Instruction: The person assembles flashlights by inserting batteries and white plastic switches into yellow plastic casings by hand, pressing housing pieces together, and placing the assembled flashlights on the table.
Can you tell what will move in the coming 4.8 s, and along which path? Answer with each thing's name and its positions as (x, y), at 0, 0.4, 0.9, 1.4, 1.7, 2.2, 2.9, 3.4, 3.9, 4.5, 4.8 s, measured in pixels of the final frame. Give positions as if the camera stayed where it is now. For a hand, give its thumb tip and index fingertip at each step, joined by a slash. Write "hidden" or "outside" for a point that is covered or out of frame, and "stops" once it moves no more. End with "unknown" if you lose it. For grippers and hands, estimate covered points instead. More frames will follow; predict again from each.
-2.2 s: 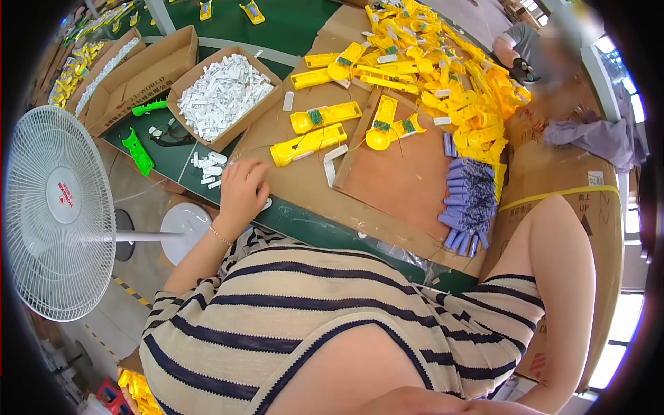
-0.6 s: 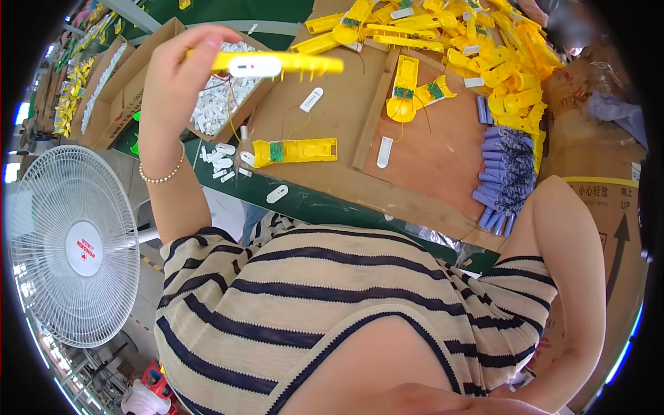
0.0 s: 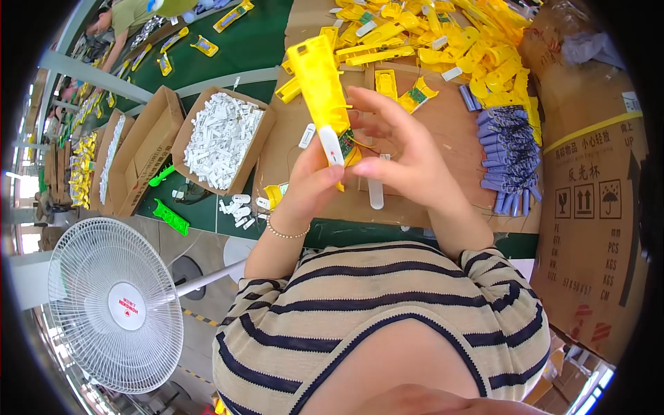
yellow flashlight casing: (325, 102) (298, 128) (278, 131) (327, 138) (353, 151) (373, 157) (375, 148) (351, 152) (371, 151) (354, 151) (350, 157)
white wired light panel: (376, 192) (366, 175) (367, 183) (417, 164) (373, 148) (372, 125) (377, 138) hidden hidden hidden hidden
left hand: (337, 165)/(352, 119) (294, 140)/(321, 121) (272, 135)/(296, 120) (327, 157)/(334, 130) (346, 166)/(354, 143) (362, 180)/(370, 156) (365, 172)/(362, 137) (343, 169)/(351, 148) (358, 159)/(369, 142) (362, 169)/(358, 145) (354, 175)/(354, 153)
right hand: (354, 173)/(354, 93) (352, 196)/(340, 154) (366, 191)/(357, 145) (412, 173)/(389, 167) (388, 156)/(386, 176) (396, 134)/(401, 111) (372, 161)/(373, 126) (480, 118)/(481, 110) (394, 163)/(398, 155) (367, 189)/(372, 186) (470, 128)/(475, 115)

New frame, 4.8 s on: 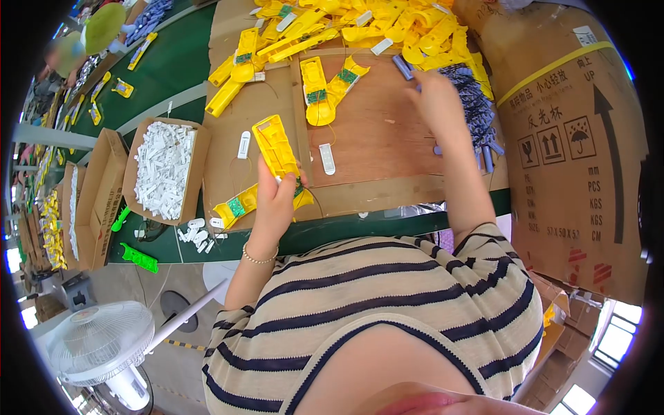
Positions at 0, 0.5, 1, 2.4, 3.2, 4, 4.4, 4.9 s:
yellow flashlight casing: (280, 158) (280, 159) (275, 159) (309, 147) (303, 160) (269, 158) (261, 157) (247, 187)
pile of purple batteries: (472, 112) (466, 112) (455, 114) (406, 108) (408, 115) stops
purple battery with wires: hidden hidden hidden hidden (445, 139) (284, 161) (269, 161) (242, 169)
left hand: (291, 174)/(287, 152) (292, 175)/(287, 153) (287, 174)/(282, 151) (318, 161)/(316, 137) (312, 175)/(311, 147) (289, 184)/(257, 139) (282, 186)/(253, 143) (249, 188)/(245, 157)
right hand: (409, 97)/(412, 82) (416, 89)/(415, 84) (468, 86)/(483, 83) (406, 105)/(431, 79) (449, 148)/(450, 133) (280, 174)/(286, 164) (271, 168)/(273, 161) (240, 178)/(243, 171)

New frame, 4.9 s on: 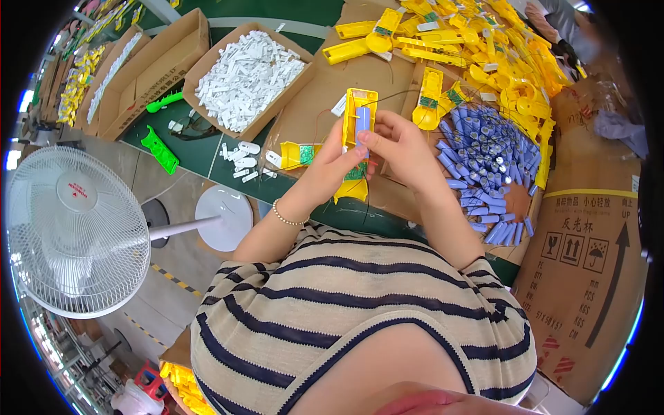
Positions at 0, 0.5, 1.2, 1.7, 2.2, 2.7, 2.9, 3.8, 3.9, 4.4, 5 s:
yellow flashlight casing: (356, 143) (314, 136) (300, 121) (309, 125) (321, 123) (320, 120) (321, 120) (289, 150) (276, 157) (235, 174) (247, 158)
purple battery with wires: (363, 124) (322, 125) (335, 142) (331, 159) (348, 117) (334, 120) (333, 120) (290, 141) (273, 148) (232, 165) (246, 147)
left hand: (363, 146)/(366, 116) (312, 140)/(315, 108) (292, 134)/(301, 107) (321, 144)/(310, 108) (331, 145)/(319, 110) (338, 144)/(319, 107) (339, 144)/(320, 108) (297, 164)/(290, 132) (284, 168)/(278, 139) (241, 180)/(236, 159) (255, 166)/(248, 141)
right hand: (360, 132)/(359, 127) (324, 131)/(334, 125) (320, 153)/(324, 142) (325, 157)/(326, 152) (346, 133)/(349, 118) (332, 134)/(335, 117) (332, 131)/(334, 116) (282, 152)/(281, 140) (269, 161)/(267, 150) (259, 96)/(254, 91) (268, 84)/(261, 74)

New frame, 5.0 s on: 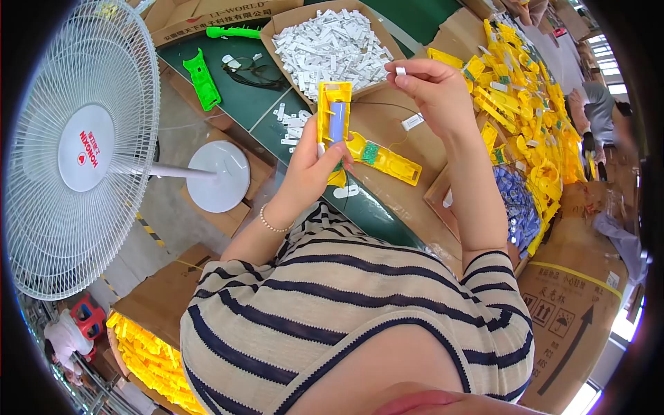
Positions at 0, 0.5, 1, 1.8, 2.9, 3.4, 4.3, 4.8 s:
yellow flashlight casing: (333, 133) (368, 130) (368, 133) (370, 106) (449, 3) stops
yellow flashlight casing: (383, 159) (383, 159) (383, 159) (383, 159) (383, 157) (483, 143) (430, 47) (456, 148)
white wired light panel: (413, 121) (413, 121) (413, 121) (413, 121) (413, 121) (413, 143) (410, 196) (450, 158)
purple battery with wires: (337, 121) (365, 121) (369, 125) (385, 101) hidden hidden (475, 6) (475, 6)
small white plastic switch: (400, 71) (396, 93) (375, 95) hidden hidden hidden hidden hidden
left hand: (340, 145)/(339, 116) (367, 147)/(363, 111) (369, 149)/(367, 115) (319, 130)/(317, 96) (306, 132)/(305, 115) (421, 152)/(430, 125) (440, 72)/(438, 58) (453, 162)/(455, 136)
right hand: (398, 77)/(394, 63) (401, 96)/(396, 83) (387, 102)/(382, 95) (409, 70)/(399, 66) (412, 158)/(417, 136) (481, 159)/(469, 143) (431, 206)/(423, 171) (478, 173)/(460, 186)

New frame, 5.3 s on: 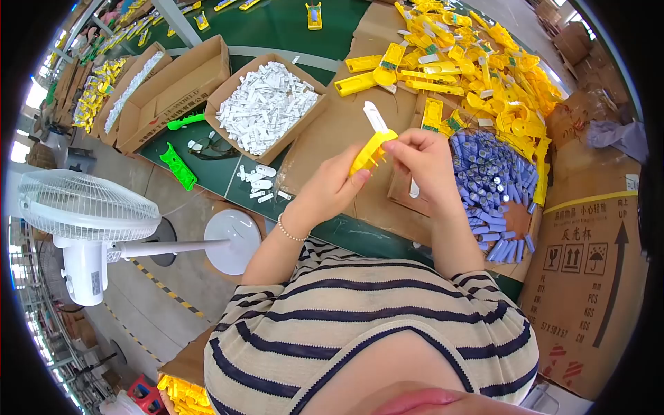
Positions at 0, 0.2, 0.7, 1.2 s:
yellow flashlight casing: (372, 154) (376, 161) (372, 144) (355, 179)
white wired light panel: (375, 118) (378, 124) (376, 135) (368, 159)
left hand: (366, 170)/(368, 151) (364, 176)/(372, 154) (363, 165)/(360, 130) (359, 161)/(363, 131)
right hand: (389, 147)/(385, 138) (388, 148)/(394, 114) (373, 156)/(381, 119) (374, 173)/(365, 134)

